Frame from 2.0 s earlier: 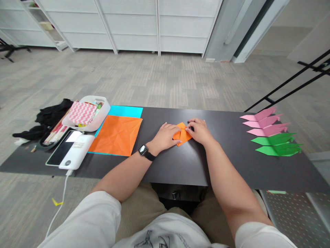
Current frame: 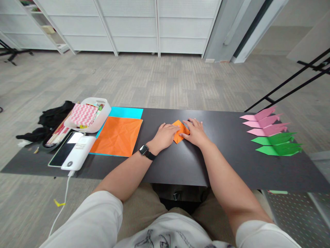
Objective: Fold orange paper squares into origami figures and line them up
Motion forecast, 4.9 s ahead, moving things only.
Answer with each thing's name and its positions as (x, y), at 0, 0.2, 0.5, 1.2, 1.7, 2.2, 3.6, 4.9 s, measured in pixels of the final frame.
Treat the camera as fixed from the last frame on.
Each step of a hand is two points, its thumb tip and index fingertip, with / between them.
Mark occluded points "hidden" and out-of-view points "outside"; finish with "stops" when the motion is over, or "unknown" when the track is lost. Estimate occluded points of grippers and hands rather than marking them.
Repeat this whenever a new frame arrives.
left hand: (174, 133)/(181, 130) (175, 133)/(182, 130) (175, 134)/(182, 131) (180, 140)/(182, 129) (180, 142)/(182, 129) (180, 135)/(179, 121) (173, 129)/(172, 129) (172, 130)/(171, 128)
right hand: (181, 134)/(182, 122) (179, 138)/(180, 123) (177, 142)/(178, 124) (183, 130)/(188, 120) (190, 122)/(193, 116) (186, 128)/(184, 124) (182, 134)/(178, 131) (180, 135)/(176, 132)

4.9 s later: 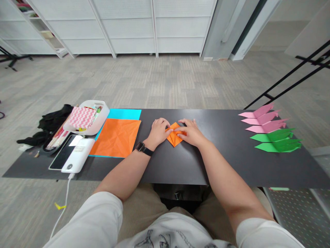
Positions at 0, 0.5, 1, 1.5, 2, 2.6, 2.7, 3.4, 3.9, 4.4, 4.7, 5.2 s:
left hand: (170, 130)/(169, 128) (173, 132)/(172, 128) (175, 136)/(174, 126) (172, 128)/(174, 126) (173, 127)/(173, 128) (175, 137)/(174, 127) (175, 139)/(174, 127) (176, 136)/(175, 124) (174, 133)/(173, 127) stops
right hand: (179, 135)/(174, 132) (181, 133)/(176, 128) (182, 131)/(177, 127) (182, 132)/(177, 127) (182, 132)/(177, 127) (182, 132)/(176, 127) (182, 132)/(176, 127) (182, 132)/(176, 127) (181, 133)/(176, 129) (181, 130)/(179, 125) (180, 131)/(179, 128) (180, 132)/(178, 128)

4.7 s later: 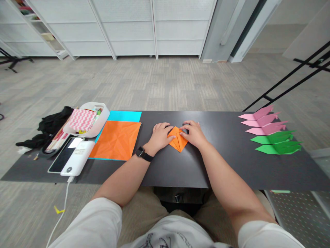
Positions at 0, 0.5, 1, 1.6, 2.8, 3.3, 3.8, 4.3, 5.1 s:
left hand: (174, 136)/(174, 128) (174, 136)/(174, 131) (172, 132)/(173, 133) (172, 131)/(174, 132) (173, 141)/(179, 138) (174, 141)/(179, 139) (173, 138)/(176, 137) (173, 134)/(171, 135) (173, 135)/(175, 131)
right hand: (181, 133)/(179, 130) (180, 134)/(178, 130) (181, 133)/(179, 133) (182, 132)/(179, 131) (186, 132)/(179, 132) (193, 129)/(186, 128) (183, 133)/(178, 132) (180, 134)/(178, 133) (182, 129)/(178, 129)

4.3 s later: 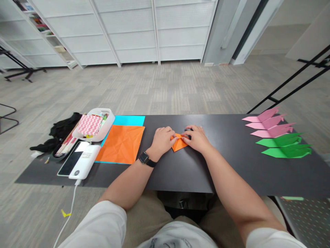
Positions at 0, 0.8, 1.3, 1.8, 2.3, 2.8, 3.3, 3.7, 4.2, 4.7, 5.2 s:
folded orange origami paper: (179, 143) (179, 141) (179, 140) (181, 137) (181, 136) (182, 136) (182, 136) (182, 135) (181, 140) stops
left hand: (176, 138)/(174, 138) (176, 139)/(178, 134) (180, 140)/(178, 133) (174, 139)/(180, 132) (179, 144)/(180, 135) (181, 147)/(183, 141) (179, 143)/(180, 143) (178, 137)/(179, 139) (178, 135)/(179, 136) (175, 140)/(176, 133) (177, 137)/(178, 134)
right hand: (183, 138)/(181, 136) (184, 132)/(181, 133) (185, 138)/(184, 136) (188, 136)/(184, 131) (187, 138)/(185, 130) (187, 138)/(185, 130) (187, 138)/(185, 130) (187, 131)/(184, 128) (188, 136)/(180, 135) (187, 136)/(179, 135) (186, 135)/(181, 129)

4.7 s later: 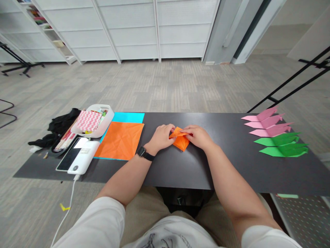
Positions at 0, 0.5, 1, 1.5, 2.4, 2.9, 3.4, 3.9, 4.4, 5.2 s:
folded orange origami paper: (180, 139) (180, 140) (182, 139) (183, 139) (182, 138) (181, 134) stops
left hand: (174, 137)/(175, 131) (176, 135)/(177, 131) (174, 134)/(174, 120) (174, 134)/(179, 129) (174, 132)/(176, 127) (175, 130)/(173, 131) (183, 146)/(182, 140) (182, 146)/(182, 144) (179, 140)/(177, 141) (176, 137)/(177, 136)
right hand: (186, 134)/(178, 133) (185, 133)/(180, 127) (187, 130)/(184, 124) (189, 129)/(186, 127) (183, 133)/(180, 130) (191, 132)/(186, 132) (191, 130)/(187, 131) (191, 131)/(186, 132) (192, 133)/(189, 132) (191, 131)/(190, 132)

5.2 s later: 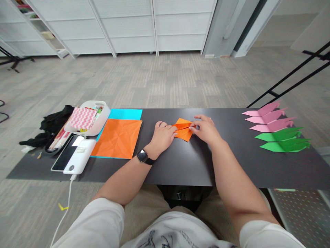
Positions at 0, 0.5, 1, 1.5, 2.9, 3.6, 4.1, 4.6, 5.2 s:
left hand: (176, 134)/(176, 133) (175, 132)/(179, 134) (178, 133)/(178, 131) (178, 133)/(178, 131) (178, 134)/(178, 135) (180, 140)/(180, 136) (181, 139)/(182, 132) (181, 141)/(177, 134) (176, 139)/(171, 132)
right hand: (190, 127)/(190, 128) (189, 128)/(188, 129) (187, 126)/(191, 113) (183, 130)/(189, 115) (180, 131)/(188, 117) (195, 123)/(204, 112) (186, 127)/(198, 116) stops

